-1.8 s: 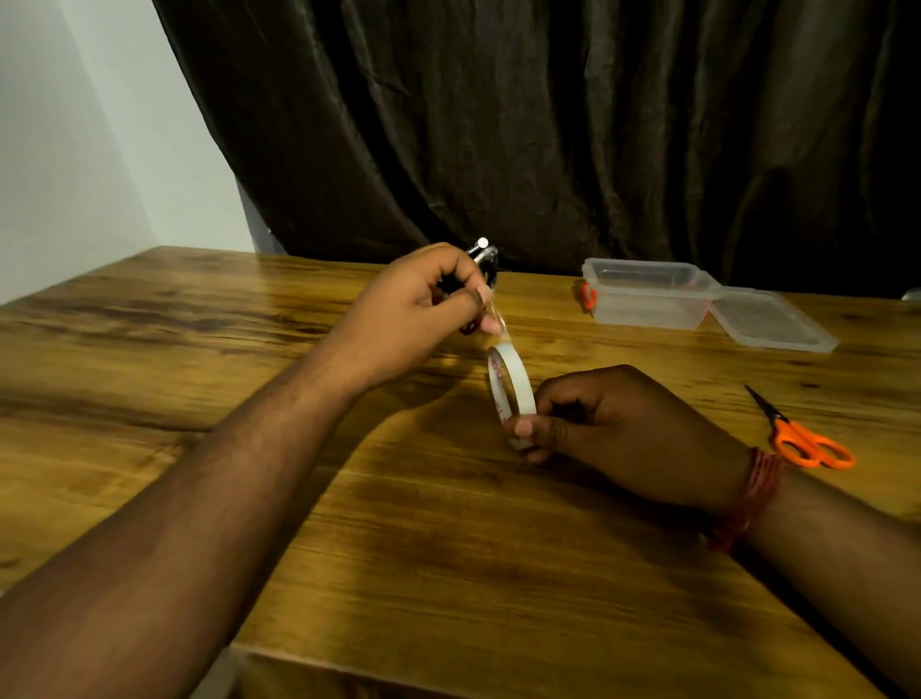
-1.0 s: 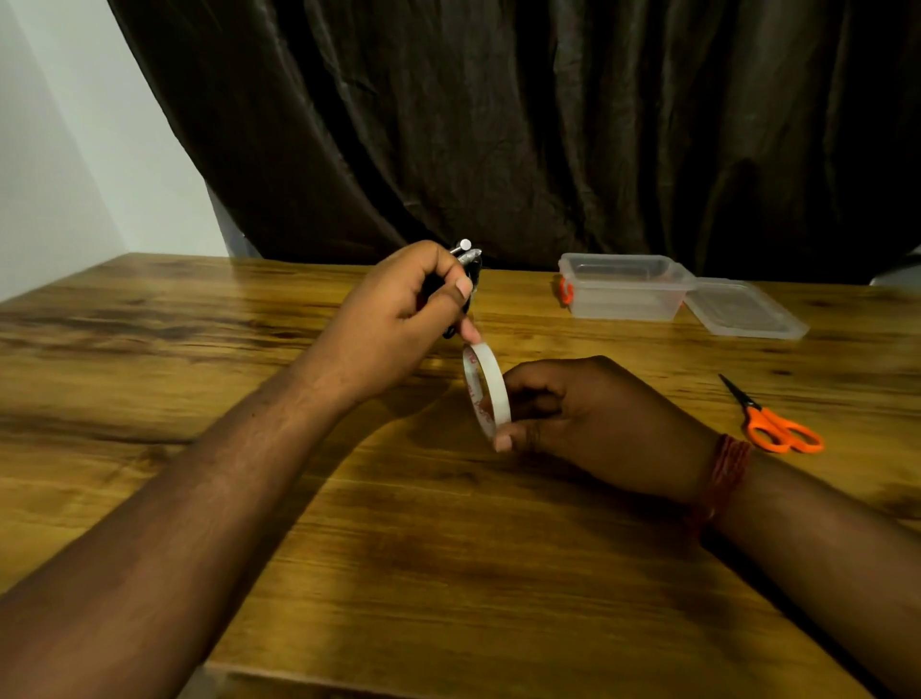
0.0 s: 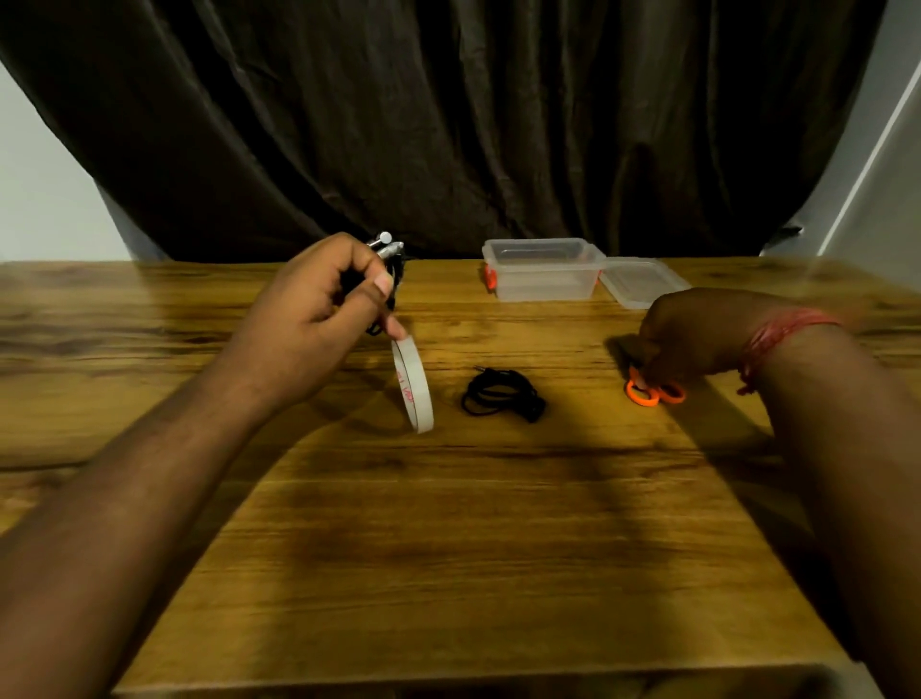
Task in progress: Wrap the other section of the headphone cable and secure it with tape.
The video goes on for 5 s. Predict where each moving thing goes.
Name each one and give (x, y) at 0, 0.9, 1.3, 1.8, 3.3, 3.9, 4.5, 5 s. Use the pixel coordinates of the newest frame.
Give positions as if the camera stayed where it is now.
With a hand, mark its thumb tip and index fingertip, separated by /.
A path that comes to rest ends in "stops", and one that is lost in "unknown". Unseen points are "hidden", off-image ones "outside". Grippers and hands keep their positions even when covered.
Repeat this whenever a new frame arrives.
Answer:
black and silver earphones: (384, 277) (379, 275) (378, 274) (384, 275) (385, 278) (387, 281) (388, 280) (347, 237)
roll of tape: (413, 383) (402, 385) (398, 384) (402, 385) (406, 385) (412, 388) (412, 388) (438, 329)
orange-handled scissors: (651, 383) (530, 365) (528, 347) (472, 337) (658, 374) hidden hidden (693, 385)
left hand: (385, 275)/(388, 287) (387, 276)/(390, 287) (387, 274)/(391, 283) (390, 275)/(391, 286) (393, 275)/(395, 288) (393, 278)/(396, 289) (393, 279)/(396, 288) (354, 239)/(361, 251)
right hand: (640, 379)/(659, 373) (544, 369)/(542, 355) (547, 354)/(538, 332) (508, 366)/(471, 317) (675, 385)/(669, 379) unknown

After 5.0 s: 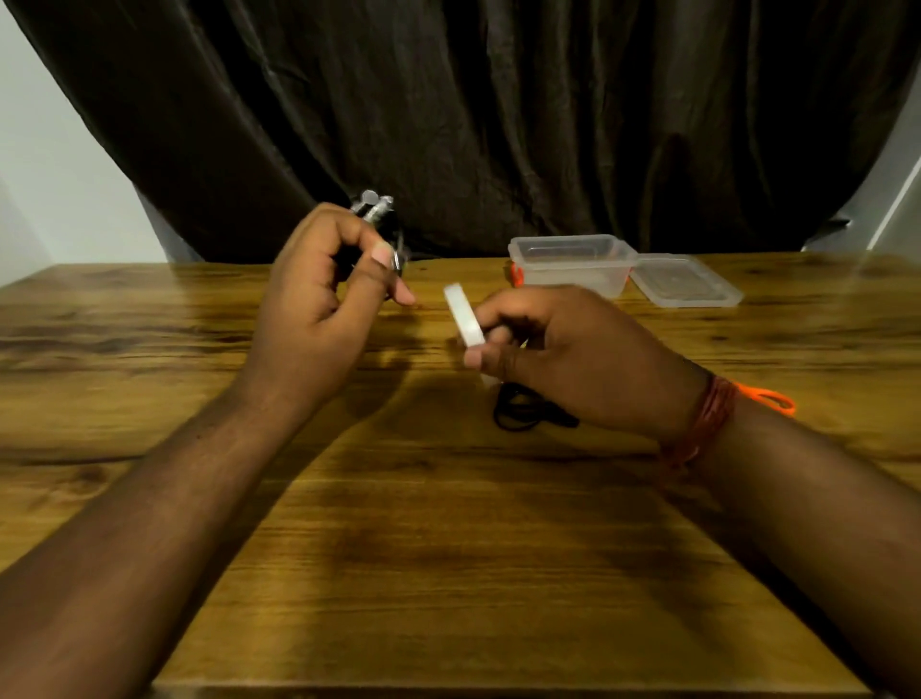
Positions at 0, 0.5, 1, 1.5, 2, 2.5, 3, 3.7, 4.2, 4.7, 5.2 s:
black and silver earphones: (377, 236) (391, 259) (463, 320) (467, 339) (463, 341) (480, 371) (487, 362) (489, 362) (483, 355) (470, 349) (466, 361)
roll of tape: (469, 329) (611, 380) hidden hidden hidden (654, 374) stops
left hand: (384, 238)/(391, 250) (396, 262)/(405, 270) (464, 323)/(470, 336) (468, 330)/(472, 346) (449, 325)/(462, 341) (473, 339)/(490, 342) (473, 336)/(475, 336) (479, 349)/(482, 350) (477, 335)/(476, 344) (467, 324)/(467, 338) (460, 327)/(469, 336)
right hand: (463, 356)/(467, 349) (605, 405)/(628, 391) (491, 311)/(488, 310) (477, 355)/(475, 356) (488, 341)/(485, 341) (497, 302)/(493, 303) (498, 303)/(493, 302) (508, 320)/(500, 311) (499, 336)/(491, 330) (484, 341)/(488, 334) (489, 361)/(482, 340)

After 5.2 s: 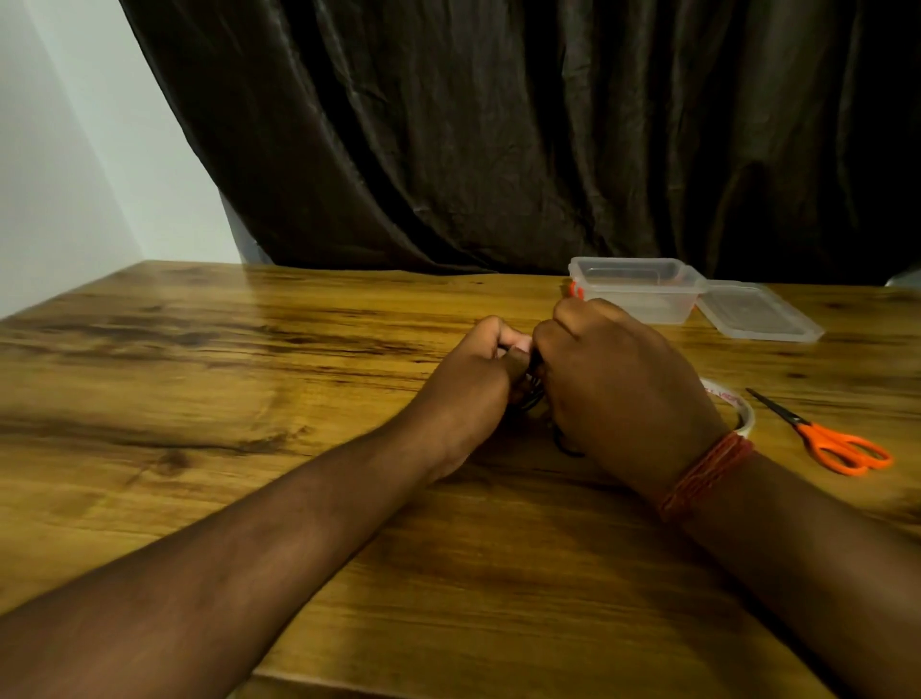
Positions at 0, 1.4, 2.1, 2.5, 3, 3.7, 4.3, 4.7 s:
black and silver earphones: (531, 380) (515, 368) (551, 356) (561, 354) (550, 360) (557, 349) stops
left hand: (527, 346)/(537, 356) (511, 330)/(514, 329) (538, 331)/(526, 330) (549, 331)/(545, 333) (540, 326)/(537, 329) (540, 323)/(537, 326) (525, 317)/(518, 317) (526, 315)/(520, 315)
right hand: (555, 383)/(548, 361) (529, 346)/(529, 339) (556, 363)/(548, 325) (572, 357)/(556, 319) (568, 358)/(548, 360) (544, 370)/(558, 315) (553, 388)/(532, 314) (565, 349)/(545, 317)

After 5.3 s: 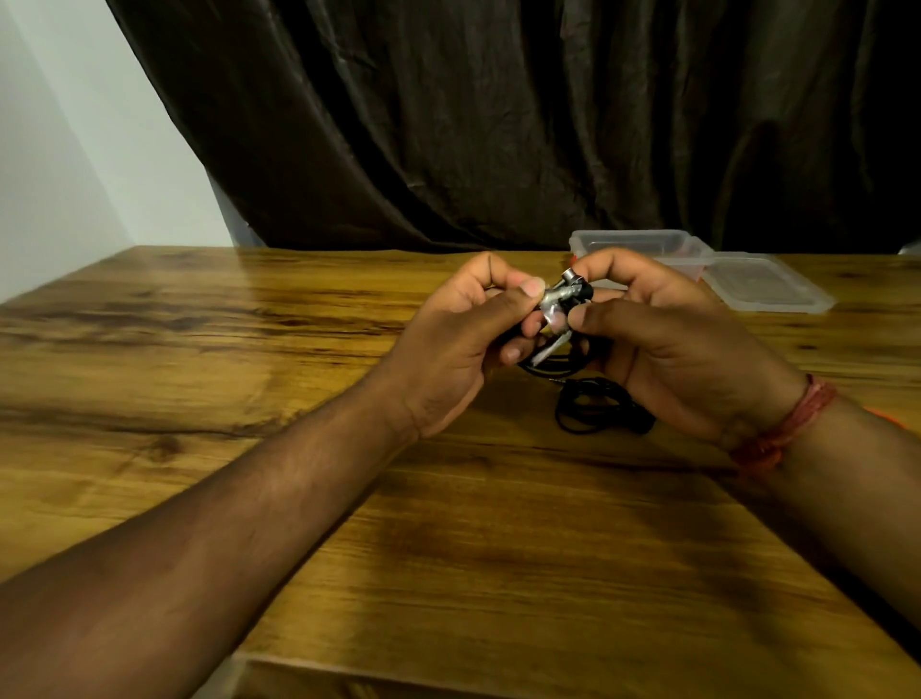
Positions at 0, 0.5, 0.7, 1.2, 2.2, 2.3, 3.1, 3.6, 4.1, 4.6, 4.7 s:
black and silver earphones: (558, 319) (558, 329) (562, 326) (564, 324) (536, 300) (535, 299) (542, 299) (544, 300) (555, 322) (557, 329) (555, 330)
left hand: (535, 290)/(532, 293) (545, 294)/(547, 299) (548, 289)/(550, 295) (554, 294)/(550, 297) (528, 271)/(528, 278) (529, 271)/(529, 280) (531, 283)/(528, 288) (534, 280)/(534, 288) (552, 299)/(550, 303) (549, 298)/(547, 303) (546, 294)/(546, 296)
right hand: (567, 318)/(560, 285) (558, 322)/(553, 292) (567, 324)/(553, 282) (563, 327)/(553, 301) (548, 307)/(565, 293) (533, 316)/(554, 296) (554, 316)/(543, 323) (538, 326)/(540, 287) (538, 338)/(547, 326) (544, 333)/(530, 333) (547, 339)/(522, 336)

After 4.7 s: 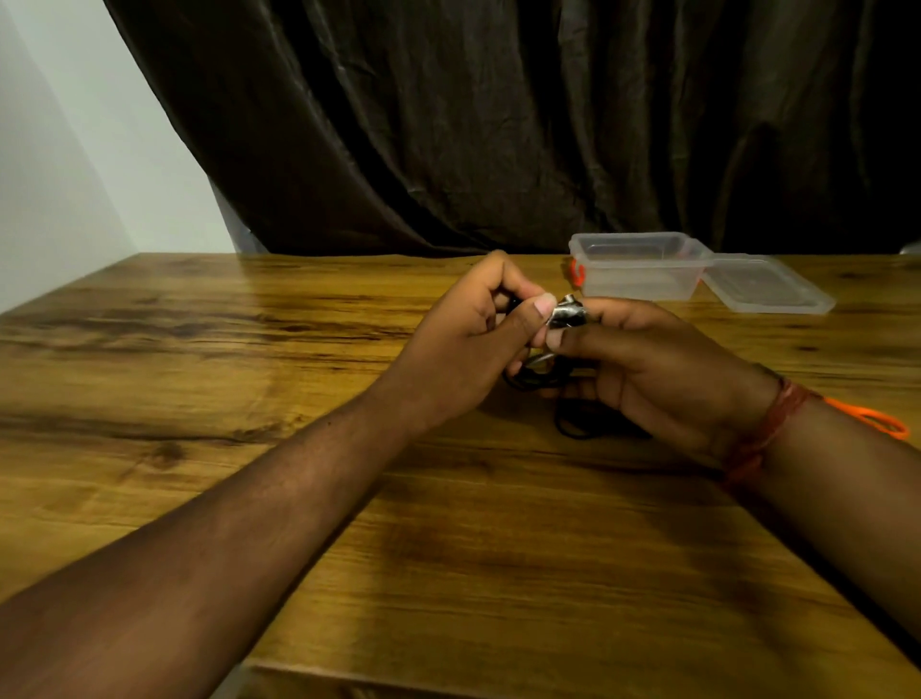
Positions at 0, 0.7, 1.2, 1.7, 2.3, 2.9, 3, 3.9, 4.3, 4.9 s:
black and silver earphones: (554, 334) (557, 324) (558, 331) (579, 361) (593, 376) (578, 362) (578, 361) (570, 356) (558, 366) (550, 369)
left hand: (545, 299)/(545, 301) (545, 298)/(540, 300) (551, 311)/(548, 313) (574, 347)/(570, 345) (575, 358)/(579, 353) (574, 348)/(578, 328) (571, 345)/(573, 332) (568, 335)/(569, 337) (558, 327)/(550, 333) (546, 331)/(547, 333)
right hand: (547, 344)/(521, 340) (545, 317)/(531, 322) (548, 336)/(539, 327) (580, 337)/(549, 327) (573, 337)/(551, 338) (574, 333)/(563, 309) (578, 332)/(566, 299) (577, 315)/(595, 265) (571, 307)/(589, 258) (562, 320)/(571, 273)

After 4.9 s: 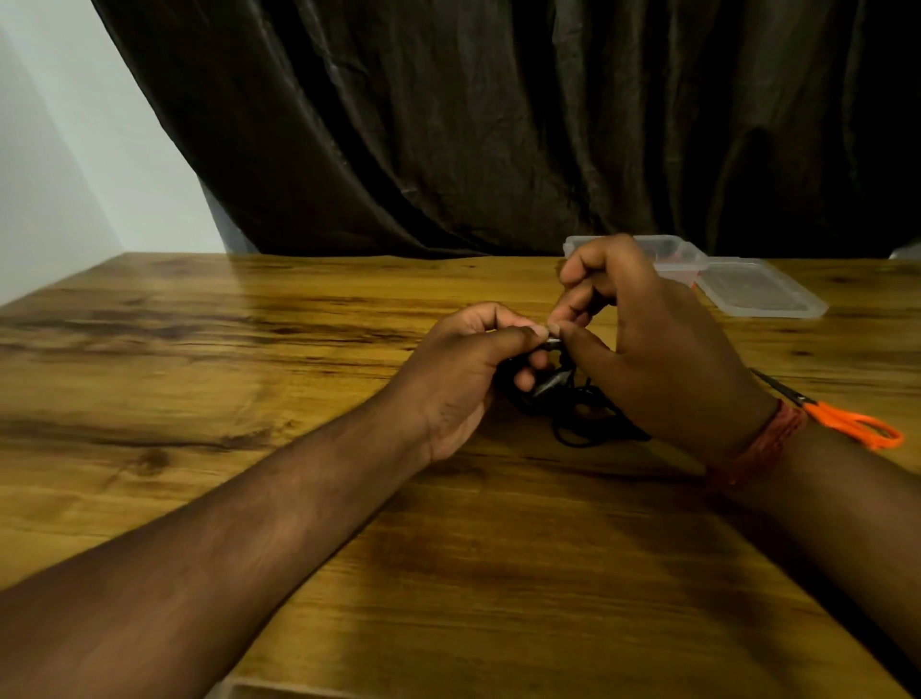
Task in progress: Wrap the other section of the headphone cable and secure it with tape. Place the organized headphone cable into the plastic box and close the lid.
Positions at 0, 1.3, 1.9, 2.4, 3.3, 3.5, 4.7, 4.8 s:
black and silver earphones: (544, 375) (530, 349) (496, 397) stops
left hand: (540, 336)/(541, 338) (524, 313)/(527, 303) (499, 356)/(506, 352) (493, 340)/(495, 354) (413, 338)/(398, 292) (469, 379)/(435, 291) (483, 335)/(434, 289) (463, 335)/(430, 324)
right hand: (556, 325)/(565, 277) (552, 324)/(556, 291) (533, 386)/(493, 368) (526, 395)/(494, 377) (668, 341)/(672, 298) (669, 368)/(700, 307) (609, 344)/(641, 289) (610, 330)/(637, 292)

